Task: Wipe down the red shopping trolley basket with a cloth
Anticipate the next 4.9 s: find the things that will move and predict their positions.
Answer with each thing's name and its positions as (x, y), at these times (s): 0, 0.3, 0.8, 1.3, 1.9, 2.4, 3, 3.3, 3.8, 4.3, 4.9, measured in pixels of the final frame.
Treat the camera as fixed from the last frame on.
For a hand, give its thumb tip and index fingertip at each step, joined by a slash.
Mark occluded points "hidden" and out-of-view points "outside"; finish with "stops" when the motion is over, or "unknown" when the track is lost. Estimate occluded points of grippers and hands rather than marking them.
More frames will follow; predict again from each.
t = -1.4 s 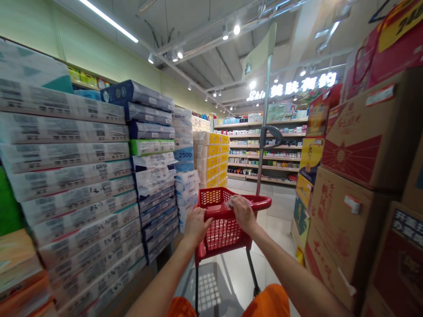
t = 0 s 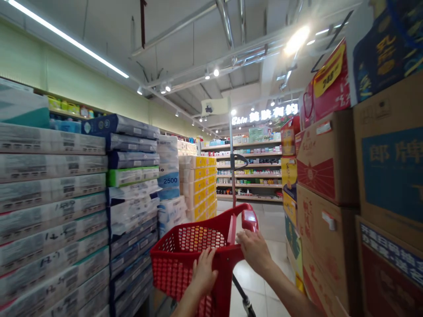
red shopping trolley: (202, 260) (200, 260) (208, 271) (209, 269) (210, 270) (209, 270) (208, 270) (208, 269) (207, 272) (204, 270) (199, 271)
small white cloth: (239, 237) (246, 234) (244, 238) (235, 240) (248, 290) (237, 271) (221, 264) (203, 267) (152, 288) (152, 294) (180, 286)
left hand: (211, 275)/(213, 249) (208, 281)/(212, 254) (196, 279)/(199, 255) (200, 289)/(203, 260) (199, 291)/(203, 261) (197, 294)/(202, 263) (186, 302)/(192, 268) (177, 304)/(182, 271) outside/(134, 305) outside outside/(161, 300)
right hand: (241, 241)/(234, 238) (248, 234)/(242, 234) (244, 241)/(237, 237) (237, 247)/(232, 240) (255, 284)/(242, 278) (245, 277)/(233, 268) (226, 281)/(215, 271) (210, 286)/(199, 277) (153, 316)/(144, 305) outside/(143, 308) (185, 302)/(174, 294)

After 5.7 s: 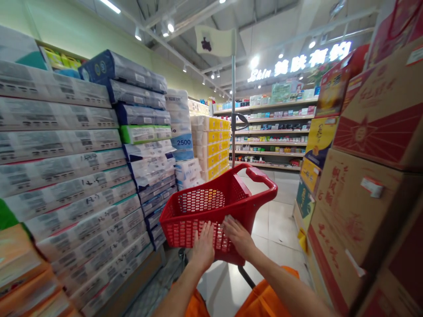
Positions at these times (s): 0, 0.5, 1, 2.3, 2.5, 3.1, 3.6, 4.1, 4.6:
red shopping trolley: (213, 217) (211, 217) (211, 219) (219, 222) (221, 225) stops
small white cloth: (225, 225) (252, 199) (268, 183) (255, 200) (238, 210) (212, 217) (185, 220) (187, 218) (202, 218)
left hand: (209, 246)/(213, 225) (222, 239)/(226, 216) (221, 228)/(224, 207) (218, 237)/(219, 217) (231, 223)/(228, 207) (213, 222)/(217, 214) (185, 227)/(191, 217) (187, 229)/(194, 217) (199, 228)/(203, 217)
right hand: (230, 231)/(221, 223) (259, 212)/(248, 203) (269, 191)/(260, 183) (257, 204)/(249, 199) (241, 215)/(235, 198) (249, 211)/(246, 207) (247, 212)/(245, 210) stops

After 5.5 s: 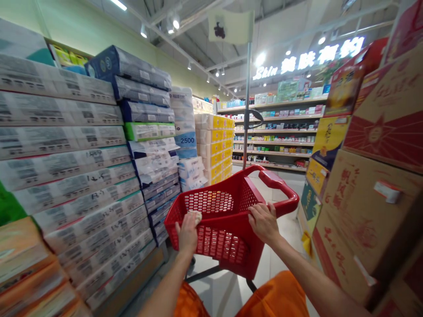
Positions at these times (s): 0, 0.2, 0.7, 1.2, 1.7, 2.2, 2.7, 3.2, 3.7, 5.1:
red shopping trolley: (222, 220) (222, 222) (222, 221) (221, 220) (218, 220) (220, 221) (218, 221) (221, 222) (225, 220) (234, 210)
small white cloth: (197, 217) (217, 214) (235, 211) (253, 202) (280, 193) (292, 188) (284, 190) (271, 195) (275, 193) (239, 215)
left hand: (192, 227)/(197, 213) (205, 227)/(213, 212) (224, 223)/(231, 209) (252, 218)/(253, 201) (232, 232)/(227, 211) (233, 234)/(229, 211) (221, 233)/(216, 212) (213, 235)/(208, 215) (204, 237)/(201, 217) (211, 253)/(212, 229)
right hand: (250, 213)/(247, 210) (252, 213)/(248, 209) (266, 208)/(261, 200) (261, 208)/(256, 197) (280, 197)/(274, 193) (291, 195)/(284, 190) (283, 198)/(276, 193) (275, 200)/(268, 195) (278, 198)/(272, 193) (241, 218)/(235, 213)

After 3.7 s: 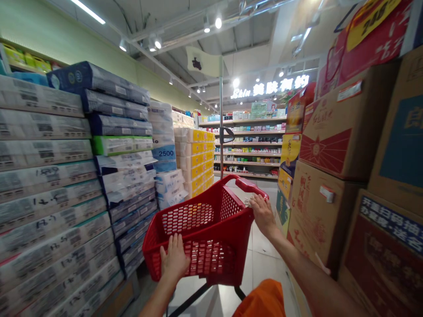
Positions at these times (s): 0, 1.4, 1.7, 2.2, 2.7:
red shopping trolley: (204, 236) (213, 224) (214, 223) (218, 220) (213, 220)
small white cloth: (249, 203) (217, 229) (221, 239) (210, 245) (202, 243)
left hand: (181, 259)/(179, 236) (188, 276)/(190, 248) (205, 276)/(206, 246) (202, 268)/(203, 241) (195, 267)/(198, 240)
right hand: (252, 208)/(246, 203) (220, 232)/(214, 227) (226, 240)/(219, 235) (220, 251)/(211, 243) (211, 251)/(203, 243)

